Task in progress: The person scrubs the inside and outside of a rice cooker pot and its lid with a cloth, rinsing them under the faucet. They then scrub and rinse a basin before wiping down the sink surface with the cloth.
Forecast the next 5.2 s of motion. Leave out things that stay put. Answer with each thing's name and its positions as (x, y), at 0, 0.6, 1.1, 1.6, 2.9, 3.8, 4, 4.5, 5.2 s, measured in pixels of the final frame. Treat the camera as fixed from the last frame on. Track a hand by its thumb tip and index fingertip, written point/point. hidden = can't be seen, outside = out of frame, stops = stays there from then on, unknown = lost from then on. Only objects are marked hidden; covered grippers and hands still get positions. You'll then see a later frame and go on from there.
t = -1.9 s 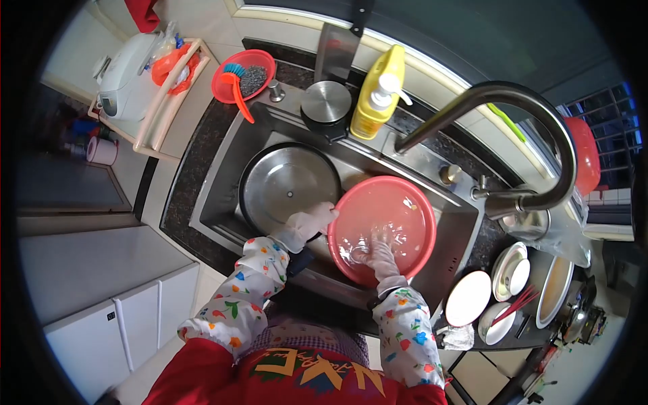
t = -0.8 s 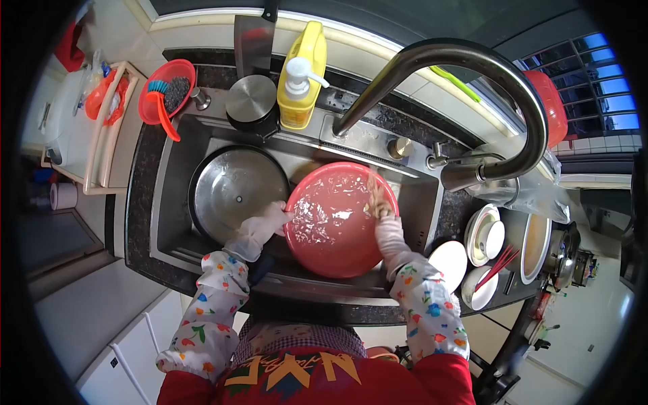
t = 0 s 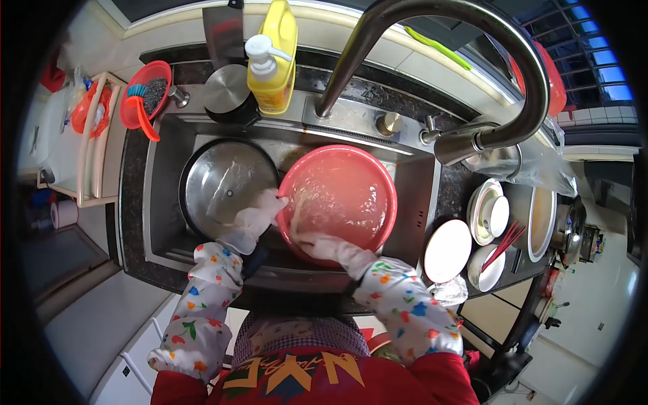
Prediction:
large round steel lid: (229, 190) (229, 190) (229, 190) (229, 190) (234, 191) (202, 210) (227, 221) (316, 211) (317, 205)
beige dishcloth: (300, 233) (371, 207) (306, 229) hidden (250, 235) (351, 247) (357, 249) (356, 257) (373, 268)
left hand: (285, 199)/(284, 197) (303, 231)/(301, 226) (318, 203)/(329, 218) (309, 203)/(310, 202) (194, 217)/(195, 220) (152, 243)/(156, 232) (172, 257)/(176, 246) (304, 231)/(295, 219) (259, 222)/(264, 209)
right hand: (302, 246)/(294, 239) (360, 217)/(358, 209) (307, 216)/(305, 211) (342, 198)/(342, 196) (241, 208)/(244, 220) (344, 238)/(346, 240) (353, 239)/(352, 232) (353, 253)/(349, 250) (366, 245)/(363, 240)

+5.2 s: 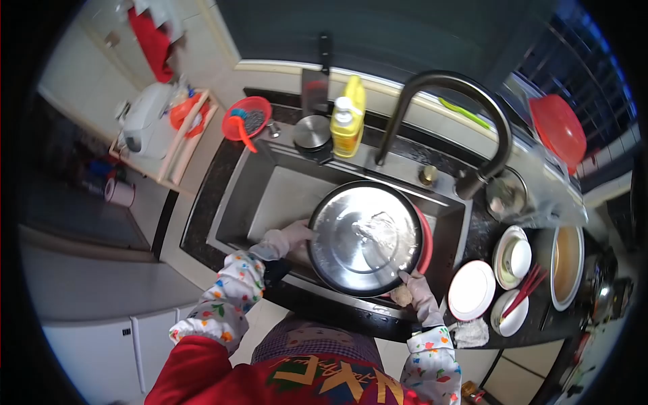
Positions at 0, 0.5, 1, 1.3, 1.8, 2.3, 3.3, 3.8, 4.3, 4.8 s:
large round steel lid: (364, 238) (342, 223) (319, 226) (323, 217) (270, 205) (236, 182) (226, 169) (191, 186) (177, 190) (185, 188)
beige dishcloth: (402, 295) (375, 265) (392, 243) (388, 260) (363, 261) (265, 251) (314, 238) (366, 250) (346, 182) (341, 150)
left hand: (317, 236)/(322, 228) (287, 237)/(288, 233) (277, 210)/(282, 202) (263, 206)/(269, 193) (196, 223)/(198, 210) (170, 203)/(171, 192) (152, 180)/(156, 175) (139, 212)/(150, 209) (132, 220)/(144, 216) (139, 216)/(153, 212)
right hand: (399, 272)/(398, 270) (372, 256)/(376, 253) (385, 262)/(386, 248) (384, 247)/(386, 245) (354, 269)/(355, 266) (270, 261)/(268, 258) (315, 249)/(309, 246) (368, 248)/(365, 245) (359, 176)/(353, 172) (363, 136)/(351, 134)

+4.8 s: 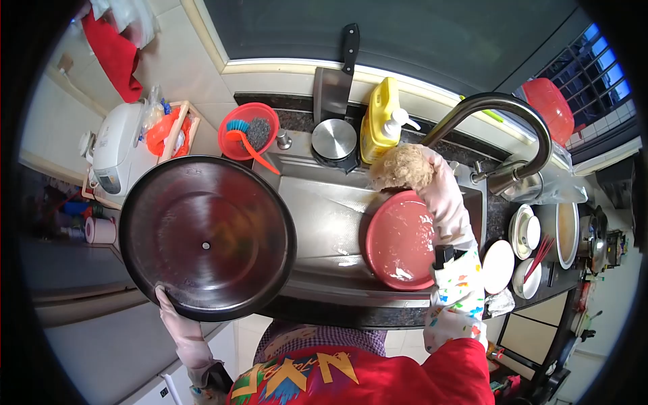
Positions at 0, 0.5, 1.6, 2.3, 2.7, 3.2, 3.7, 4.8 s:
large round steel lid: (207, 239) (205, 243) (206, 242) (199, 252) (173, 255) (177, 248) (183, 251) (189, 255)
beige dishcloth: (400, 168) (404, 148) (409, 156) (375, 183) (297, 174) (286, 184) (279, 211) (279, 202)
left hand: (156, 289)/(168, 276) (156, 295)/(167, 282) (156, 296)/(165, 281) (157, 302)/(166, 289) (143, 298)/(146, 289) (147, 288)/(150, 281) (151, 289)/(155, 281) (161, 292)/(155, 285)
right hand: (423, 152)/(408, 150) (420, 114)/(401, 121) (433, 136)/(419, 139) (382, 182)/(376, 181) (294, 169)/(295, 168) (279, 186)/(278, 185) (279, 222)/(274, 212) (281, 194)/(278, 192)

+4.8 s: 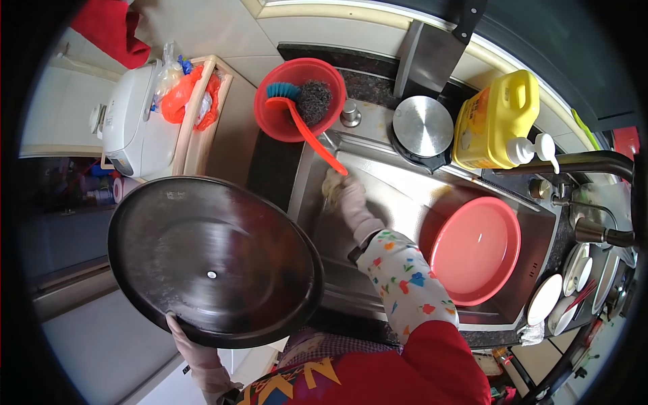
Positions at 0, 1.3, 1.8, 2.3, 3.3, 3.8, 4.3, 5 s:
large round steel lid: (215, 264) (242, 253) (255, 241) (255, 247) (235, 265) (221, 263) (231, 254) (232, 253)
beige dishcloth: (332, 186) (393, 179) (474, 189) (483, 195) (385, 161) (348, 157) (339, 178) (345, 157)
left hand: (183, 317)/(175, 303) (196, 301)/(194, 289) (192, 292)/(200, 276) (196, 306)/(199, 286) (193, 319)/(195, 303) (179, 311)/(182, 299) (184, 303)/(188, 290) (190, 300)/(190, 287)
right hand: (336, 177)/(332, 173) (405, 170)/(402, 173) (478, 187)/(475, 188) (489, 192)/(495, 193) (397, 157)/(404, 160) (339, 157)/(339, 154) (334, 185)/(333, 175) (336, 168)/(336, 163)

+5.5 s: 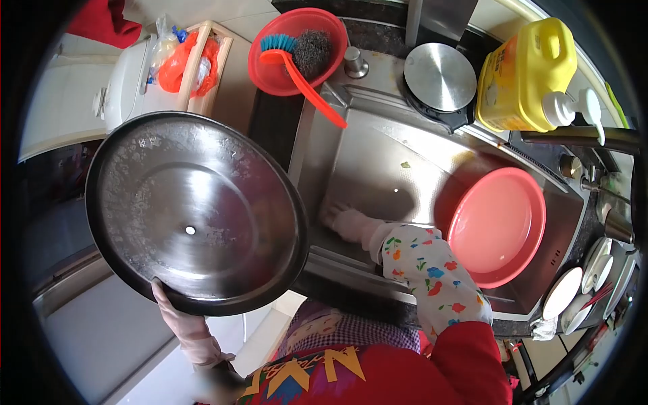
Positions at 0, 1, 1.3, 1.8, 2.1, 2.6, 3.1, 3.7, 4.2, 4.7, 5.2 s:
large round steel lid: (195, 217) (194, 216) (199, 225) (200, 213) (222, 215) (254, 251) (253, 270) (256, 287) (272, 287) (256, 287) (257, 308)
large pink plastic basin: (495, 227) (495, 227) (495, 227) (495, 227) (495, 227) (495, 227) (495, 227) (495, 227) (495, 236) (459, 216) (432, 223)
beige dishcloth: (329, 213) (327, 216) (328, 210) (390, 250) (490, 230) (458, 287) (487, 299) (501, 244) (548, 205) (516, 227) (479, 258)
left hand: (182, 288)/(157, 274) (175, 288)/(160, 275) (177, 293)/(165, 281) (177, 290)/(162, 277) (184, 301)/(169, 283) (195, 349)/(191, 320) (192, 367)/(189, 335) (192, 379)/(191, 346) (201, 381)/(200, 346) (197, 377)/(191, 347) (209, 396)/(198, 366)
right hand: (341, 221)/(327, 210) (332, 227)/(326, 224) (323, 213)/(324, 211) (393, 245)/(384, 245) (492, 233)/(490, 219) (453, 293)/(446, 286) (504, 301)/(501, 298) (488, 244)/(491, 243) (553, 205)/(548, 203) (509, 229)/(507, 228) (465, 265)/(473, 255)

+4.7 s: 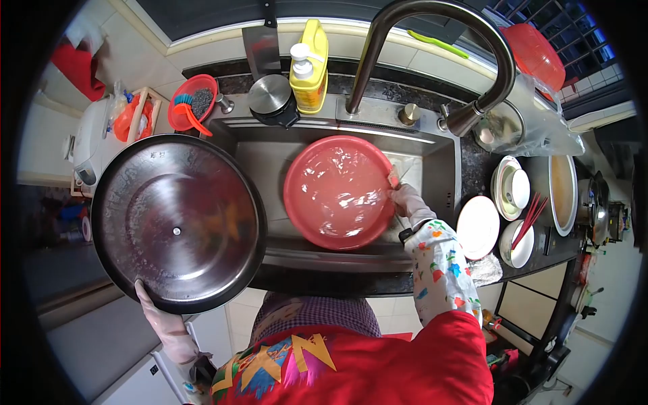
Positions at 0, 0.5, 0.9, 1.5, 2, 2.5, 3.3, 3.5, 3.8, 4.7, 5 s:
large round steel lid: (178, 225) (177, 232) (180, 247) (194, 203) (211, 204) (213, 221) (211, 231) (217, 231) (218, 231) (217, 226) (220, 226)
large pink plastic basin: (340, 192) (296, 190) (300, 183) stops
beige dishcloth: (396, 186) (349, 210) (305, 191) (330, 134) (436, 149) (415, 163) (419, 157) (418, 160) (407, 181) (347, 177) (439, 151)
left hand: (141, 287)/(141, 272) (145, 301)/(143, 284) (159, 318)/(154, 302) (150, 259)/(161, 246) (170, 260)/(176, 246) (173, 270)/(180, 259) (184, 284)/(176, 277) (182, 282)/(180, 273) (186, 281)/(183, 273) (185, 283)/(181, 274) (187, 286)/(184, 278)
right hand: (388, 189)/(389, 190) (335, 216)/(346, 211) (315, 197)/(312, 193) (332, 130)/(327, 137) (434, 145)/(439, 139) (408, 171)/(412, 158) (415, 166)/(415, 158) (414, 164)/(415, 158) (411, 181)/(411, 179) (348, 181)/(343, 172) (434, 163)/(435, 159)

